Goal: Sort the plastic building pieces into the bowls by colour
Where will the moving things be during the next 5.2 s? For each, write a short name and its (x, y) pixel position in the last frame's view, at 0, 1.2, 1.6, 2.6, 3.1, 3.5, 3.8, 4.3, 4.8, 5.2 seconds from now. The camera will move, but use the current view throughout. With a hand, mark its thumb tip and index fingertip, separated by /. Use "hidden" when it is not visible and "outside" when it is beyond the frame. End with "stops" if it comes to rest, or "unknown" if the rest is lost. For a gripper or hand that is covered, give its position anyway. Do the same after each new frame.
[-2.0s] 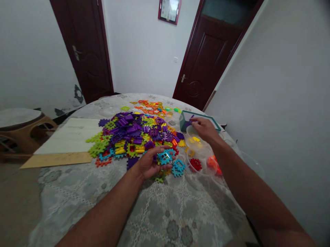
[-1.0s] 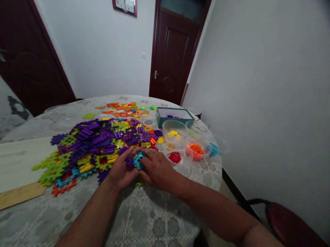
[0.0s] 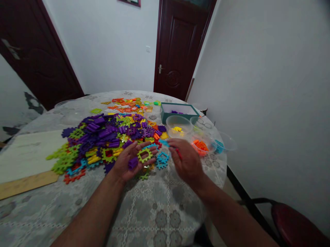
green square frame piece: (145, 156) (142, 153) (142, 156) (199, 118) (197, 129) stops
purple ribbed block: (133, 163) (133, 165) (133, 165) (132, 164) (131, 167) (135, 160) (169, 110) hidden hidden hidden
blue lattice piece: (162, 160) (162, 160) (162, 160) (162, 160) (162, 160) (162, 160) (162, 160) (162, 160) (162, 160) (156, 165)
left hand: (140, 144)/(150, 142) (131, 141)/(142, 142) (133, 142)/(146, 142) (130, 142)/(143, 142) (130, 141)/(143, 141) (130, 140)/(143, 141) (129, 139)/(139, 141) (138, 144)/(138, 141) (153, 165)/(154, 152) (153, 167)/(151, 155)
right hand: (172, 149)/(168, 145) (177, 161)/(174, 156) (144, 170)/(136, 164) (198, 122)/(196, 120) (134, 173)/(125, 165) (139, 163)/(129, 161) (171, 113)/(167, 109) (159, 170)/(153, 160) (161, 171)/(155, 163) (158, 171)/(152, 165)

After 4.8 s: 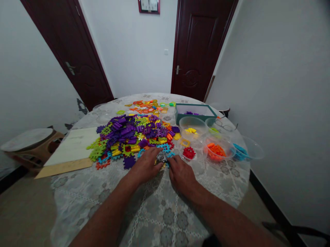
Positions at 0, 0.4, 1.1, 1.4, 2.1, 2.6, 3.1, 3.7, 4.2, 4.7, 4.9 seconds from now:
grey lattice piece: (162, 157) (160, 159) (160, 161) (158, 164) (180, 158) (190, 133) (170, 106) (167, 117) stops
blue lattice piece: (171, 156) (167, 164) (166, 163) (166, 163) (166, 163) (166, 163) (166, 163) (166, 163) (168, 161) (170, 158) (171, 158)
left hand: (164, 163)/(165, 151) (163, 165)/(162, 154) (165, 156)/(161, 154) (157, 156)/(162, 159) (154, 156)/(154, 154) (158, 159)/(158, 157) (155, 160)/(156, 158) (155, 160)/(157, 159) (156, 149)/(164, 142) (176, 145)/(183, 142) (176, 145)/(181, 143)
right hand: (171, 170)/(166, 161) (168, 170)/(163, 163) (165, 169)/(163, 166) (164, 173)/(163, 169) (187, 161)/(185, 160) (193, 130)/(191, 132) (170, 104)/(171, 108) (168, 106)/(165, 105) (158, 180)/(155, 166) (157, 178)/(156, 170) (157, 178)/(157, 171)

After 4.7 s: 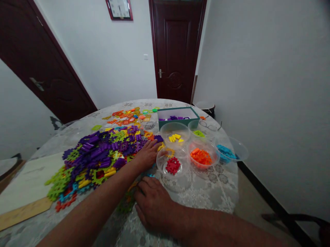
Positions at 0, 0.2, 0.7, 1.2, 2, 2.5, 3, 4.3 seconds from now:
blue lattice piece: (151, 178) (152, 177) (150, 177) hidden hidden hidden (141, 189) (136, 189)
left hand: (159, 158)/(167, 153) (160, 158)/(166, 154) (148, 165)/(153, 164) (161, 146)/(162, 139) (151, 167)/(154, 158) (135, 185)/(140, 180) (134, 225)/(129, 193) (132, 209)/(129, 188)
right hand: (135, 208)/(135, 197) (136, 209)/(135, 199) (137, 209)/(134, 201) (136, 207)/(134, 193) (137, 202)/(134, 197) (137, 205)/(134, 204) (140, 195)/(135, 188) (137, 198)/(133, 184)

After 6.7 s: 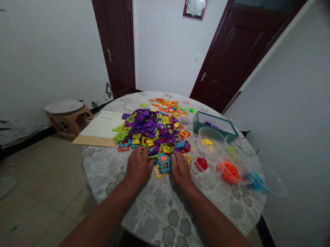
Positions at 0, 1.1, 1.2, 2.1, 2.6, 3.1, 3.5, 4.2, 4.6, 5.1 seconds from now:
blue lattice piece: (165, 165) (171, 162) (171, 161) (175, 156) (174, 152) (171, 148) (164, 148) (164, 147) (168, 150) (170, 153)
blue lattice piece: hidden hidden hidden (164, 162) (167, 156) (163, 153) (159, 150) hidden hidden (165, 156)
blue square frame piece: hidden hidden hidden hidden (182, 153) (180, 153) (179, 153) (229, 155) (263, 173) hidden
orange ribbed block: (163, 158) hidden hidden hidden hidden (171, 150) (164, 149) (163, 148) (168, 151) (170, 154)
green toothed piece: hidden (161, 160) (162, 158) (167, 149) (165, 142) (160, 140) (158, 137) (161, 137) (166, 139) (166, 141)
left hand: (151, 158)/(151, 152) (163, 153)/(160, 153) (165, 154)/(162, 153) (171, 152)/(170, 147) (170, 143)/(173, 143) (164, 140)/(169, 139) (161, 139)/(165, 137) (163, 141)/(165, 136) (168, 143)/(170, 141) (170, 143)/(172, 143)
right hand: (174, 156)/(170, 153) (167, 163)/(170, 154) (168, 162)/(170, 154) (172, 157)/(174, 146) (179, 153)/(180, 142) unknown

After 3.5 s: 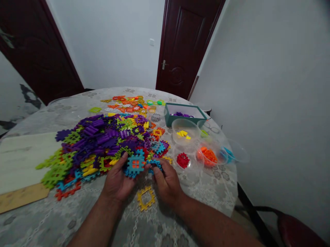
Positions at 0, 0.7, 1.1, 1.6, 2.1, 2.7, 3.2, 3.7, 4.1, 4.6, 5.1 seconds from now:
blue lattice piece: (135, 165) (136, 163) (142, 166) (145, 169) (149, 168) (239, 150) hidden hidden hidden hidden hidden
blue lattice piece: (129, 171) hidden hidden (138, 175) (141, 177) (143, 174) (142, 175) (142, 177) (147, 171) (149, 174) (147, 186)
blue square frame piece: (155, 165) (207, 149) (232, 149) hidden hidden hidden hidden hidden hidden hidden hidden
orange ribbed block: (136, 165) (135, 164) (141, 166) (145, 169) (146, 168) (148, 168) (147, 168) (147, 170) (168, 164) (211, 156) hidden
green toothed piece: (124, 154) (127, 152) (134, 154) (135, 156) (137, 157) (140, 155) (140, 155) (140, 157) (141, 156) (145, 160) (145, 164)
left hand: (128, 155)/(133, 150) (131, 156)/(133, 149) (139, 157)/(140, 154) (141, 156)/(143, 156) (144, 156)/(146, 157) (144, 157)/(144, 160) (144, 157)/(144, 160) (146, 158)/(143, 163) (146, 158)/(148, 156) (150, 161)/(151, 158) (157, 171)/(157, 164)
right hand: (155, 169)/(150, 164) (213, 151)/(209, 144) (244, 147)/(241, 143) (176, 177)/(172, 165) (150, 179)/(151, 161) (240, 153)/(242, 147) (221, 165)/(216, 155) (152, 181)/(148, 171) (176, 173)/(171, 167) (216, 156)/(211, 151) (154, 176)/(150, 160)

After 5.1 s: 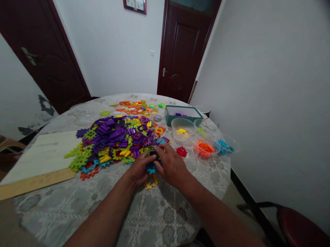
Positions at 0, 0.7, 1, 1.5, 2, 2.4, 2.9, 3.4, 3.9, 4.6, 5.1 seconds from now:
blue lattice piece: (151, 168) (153, 165) (155, 166) (156, 169) (155, 165) (155, 163) stops
green toothed piece: (150, 151) (168, 145) (205, 122) hidden hidden hidden hidden hidden hidden hidden hidden
purple toothed square: (153, 156) (154, 152) (157, 153) (161, 155) (177, 115) hidden hidden hidden hidden hidden hidden
red square frame piece: hidden (162, 159) (163, 159) (165, 164) (164, 157) (163, 155) (163, 153) (172, 149) (180, 153) stops
purple toothed square: hidden hidden hidden hidden (152, 158) (151, 156) (152, 156) (152, 156) (154, 156) (159, 153) (180, 111)
left hand: (159, 156)/(159, 152) (155, 152)/(157, 151) (157, 153)/(157, 152) (161, 157)/(162, 155) (156, 154)/(159, 152) (156, 155)/(157, 146) (157, 154)/(159, 146) (158, 156)/(159, 149) (152, 152)/(159, 148) (152, 151)/(157, 150) (152, 156)/(160, 149)
right hand: (157, 160)/(153, 148) (172, 146)/(172, 144) (206, 122)/(207, 121) (169, 152)/(166, 147) (179, 118)/(177, 114) (178, 129)/(174, 127) (164, 156)/(158, 151) (177, 147)/(172, 143) (189, 146)/(182, 140) (160, 159)/(157, 150) (180, 114)/(178, 108)

